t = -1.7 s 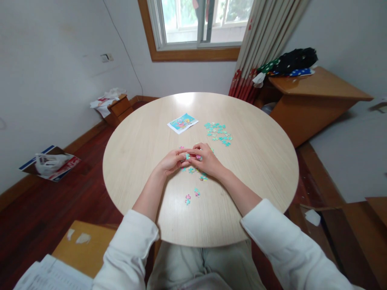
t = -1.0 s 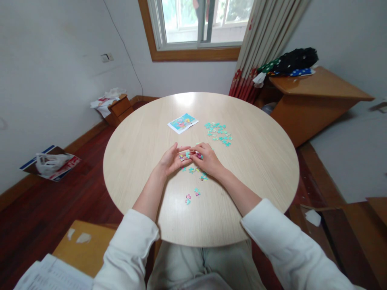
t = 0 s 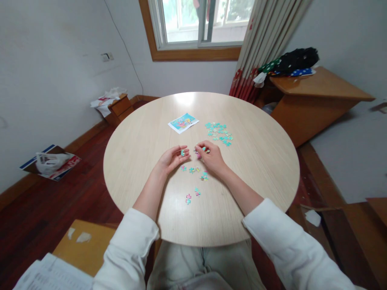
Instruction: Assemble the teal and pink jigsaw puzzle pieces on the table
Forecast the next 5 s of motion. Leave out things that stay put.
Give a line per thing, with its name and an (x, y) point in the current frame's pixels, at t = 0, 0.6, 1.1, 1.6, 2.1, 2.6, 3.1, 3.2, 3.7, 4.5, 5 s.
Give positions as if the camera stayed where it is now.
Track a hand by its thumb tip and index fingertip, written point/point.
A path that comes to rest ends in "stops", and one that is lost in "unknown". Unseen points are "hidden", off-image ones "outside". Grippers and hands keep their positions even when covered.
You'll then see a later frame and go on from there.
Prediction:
pale multicolored puzzle piece: hidden hidden hidden hidden (191, 152) (192, 153) (192, 151) (190, 151) (185, 150) (179, 149) (181, 149)
left hand: (181, 147)/(186, 146) (175, 147)/(172, 146) (176, 147)/(173, 146) (189, 152)/(186, 152) (194, 157)/(193, 150) (195, 156)/(194, 151) (193, 154)/(192, 151) (190, 153)/(190, 150) (187, 152)/(187, 148) (179, 149)/(179, 146) (183, 150)/(182, 148)
right hand: (195, 147)/(195, 150) (201, 143)/(201, 143) (199, 145)/(199, 142) (196, 148)/(197, 145) (193, 152)/(194, 149) stops

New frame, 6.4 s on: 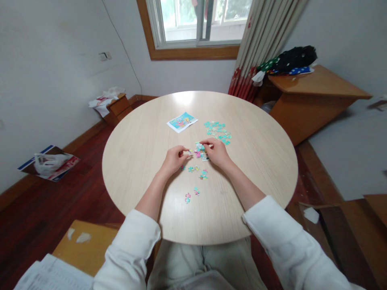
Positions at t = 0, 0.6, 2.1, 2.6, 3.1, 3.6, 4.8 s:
teal puzzle piece: hidden hidden hidden hidden hidden (173, 151) (179, 145)
pale multicolored puzzle piece: (188, 153) (187, 153) (187, 153) (191, 155) (193, 157) (193, 157) (189, 161)
left hand: (190, 155)/(189, 153) (190, 155)/(189, 154) (190, 157)/(189, 154) (193, 160)/(191, 157) (194, 159)/(191, 156) (176, 149)/(177, 145) (180, 146)/(177, 146)
right hand: (205, 145)/(198, 145) (208, 143)/(201, 142) (206, 144)/(200, 144) (199, 150)/(196, 150) (194, 154)/(193, 157) (194, 157)/(194, 160) (189, 161)/(192, 163)

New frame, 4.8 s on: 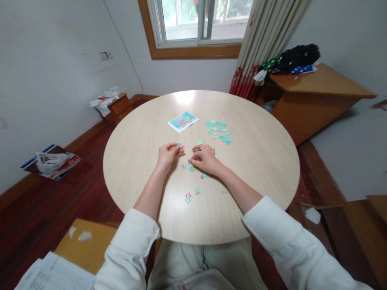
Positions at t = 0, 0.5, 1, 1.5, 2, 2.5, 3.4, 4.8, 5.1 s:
teal puzzle piece: (180, 145) (180, 145) (182, 146) (183, 147) (184, 148) (188, 150) (189, 150) hidden hidden
left hand: (181, 145)/(178, 145) (182, 145)/(179, 146) (184, 146)/(180, 146) (185, 147)/(182, 146) (186, 148)/(182, 147) (191, 152)/(186, 150) (190, 152)/(187, 149) (178, 152)/(186, 149) (180, 151)/(184, 151)
right hand: (190, 160)/(192, 163) (189, 161)/(192, 163) (189, 161)/(193, 163) (189, 161)/(189, 161) (192, 155)/(188, 156) (191, 155)/(187, 149) (194, 152)/(191, 148) (203, 153)/(197, 147) (202, 153)/(195, 148)

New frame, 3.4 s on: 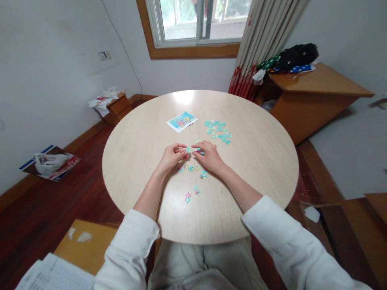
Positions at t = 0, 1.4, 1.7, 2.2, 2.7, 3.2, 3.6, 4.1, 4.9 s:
pink puzzle piece: hidden (182, 146) (182, 147) (182, 148) (183, 150) (184, 152) (184, 152) (185, 150) (189, 153)
left hand: (189, 152)/(186, 149) (177, 152)/(185, 149) (179, 150)/(184, 151) (181, 152)/(182, 152) (182, 152)/(182, 152) (182, 152)/(182, 152) (183, 153)/(183, 153) (184, 151)/(183, 149) (193, 156)/(188, 152)
right hand: (193, 152)/(190, 148) (203, 153)/(196, 146) stops

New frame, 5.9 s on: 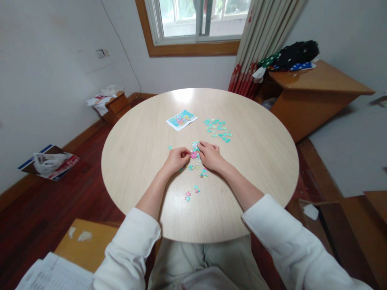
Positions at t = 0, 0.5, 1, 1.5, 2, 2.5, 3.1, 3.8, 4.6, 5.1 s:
yellow and teal puzzle piece: (197, 166) (197, 166) (197, 166) (197, 166) (197, 166) (197, 166) (197, 166) (197, 165) (196, 154) (202, 146)
left hand: (190, 156)/(192, 157) (189, 156)/(192, 157) (190, 156)/(192, 157) (167, 143)/(172, 143) (170, 149)/(170, 145) (171, 149)/(171, 146) (171, 148)/(172, 145) (172, 148)/(173, 145) (172, 148)/(174, 145) (175, 146)/(177, 144)
right hand: (199, 151)/(195, 146) (200, 151)/(194, 146) (200, 151)/(194, 146) (200, 152)/(196, 147) (200, 151)/(197, 149) (200, 151)/(197, 150) (197, 159)/(195, 160) (198, 170)/(196, 166) (196, 156)/(193, 154) (198, 144)/(200, 145)

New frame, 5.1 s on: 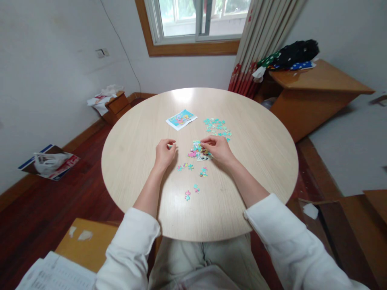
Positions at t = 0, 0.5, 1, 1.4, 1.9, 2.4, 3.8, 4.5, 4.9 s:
pale multicolored puzzle piece: (185, 164) hidden hidden hidden hidden hidden hidden (185, 157) (184, 151)
yellow and teal puzzle piece: (201, 145) (194, 147) (194, 148) (191, 152) (194, 158) stops
left hand: (175, 145)/(177, 143) (193, 152)/(193, 153) (190, 150)/(191, 151) (190, 153)/(190, 153) (191, 159)/(193, 161) (191, 159)/(193, 161) (189, 158)/(193, 159) (186, 155)/(190, 156) (181, 151)/(185, 151)
right hand: (198, 144)/(199, 144) (193, 148)/(197, 149) (193, 147)/(195, 147) (198, 145)/(196, 144) (200, 146)/(197, 146) (198, 151)/(196, 147) (195, 156)/(193, 146) (196, 156)/(193, 145) (199, 149)/(195, 145)

